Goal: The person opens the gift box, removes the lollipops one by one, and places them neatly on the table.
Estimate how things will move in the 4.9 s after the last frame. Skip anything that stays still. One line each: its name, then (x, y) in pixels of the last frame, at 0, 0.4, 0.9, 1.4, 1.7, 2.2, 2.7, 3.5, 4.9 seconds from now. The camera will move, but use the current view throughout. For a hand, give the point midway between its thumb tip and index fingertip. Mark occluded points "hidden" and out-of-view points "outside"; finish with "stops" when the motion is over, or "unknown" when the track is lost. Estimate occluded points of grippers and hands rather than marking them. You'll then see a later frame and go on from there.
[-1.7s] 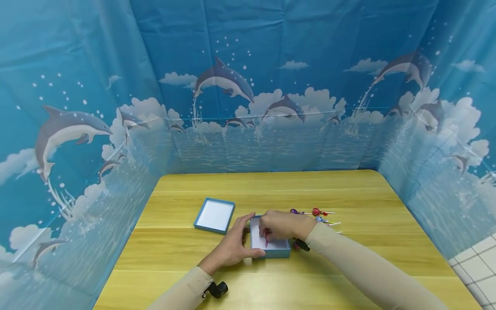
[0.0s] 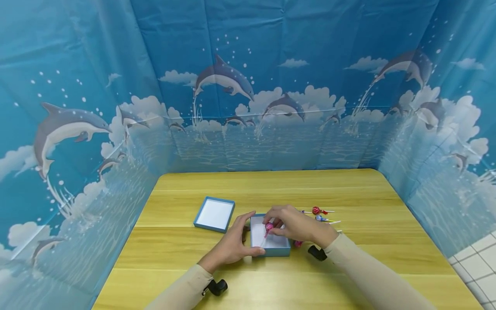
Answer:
pink lollipop: (269, 227) (270, 223) (273, 219) (286, 218) (294, 221) (309, 222) (319, 227) (324, 238) (325, 241)
right hand: (274, 229) (274, 224) (275, 222) (288, 220) (297, 222) (311, 223) (322, 228) (330, 240) (329, 243)

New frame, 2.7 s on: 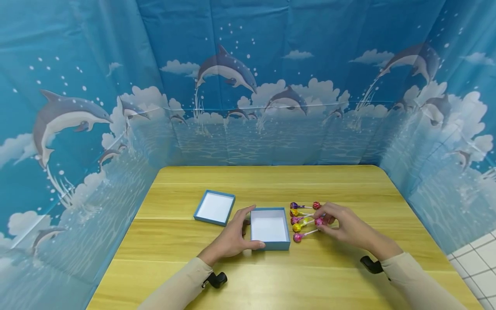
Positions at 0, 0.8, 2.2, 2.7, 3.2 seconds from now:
pink lollipop: (320, 222) (325, 233) (325, 237) stops
right hand: (323, 223) (331, 235) stops

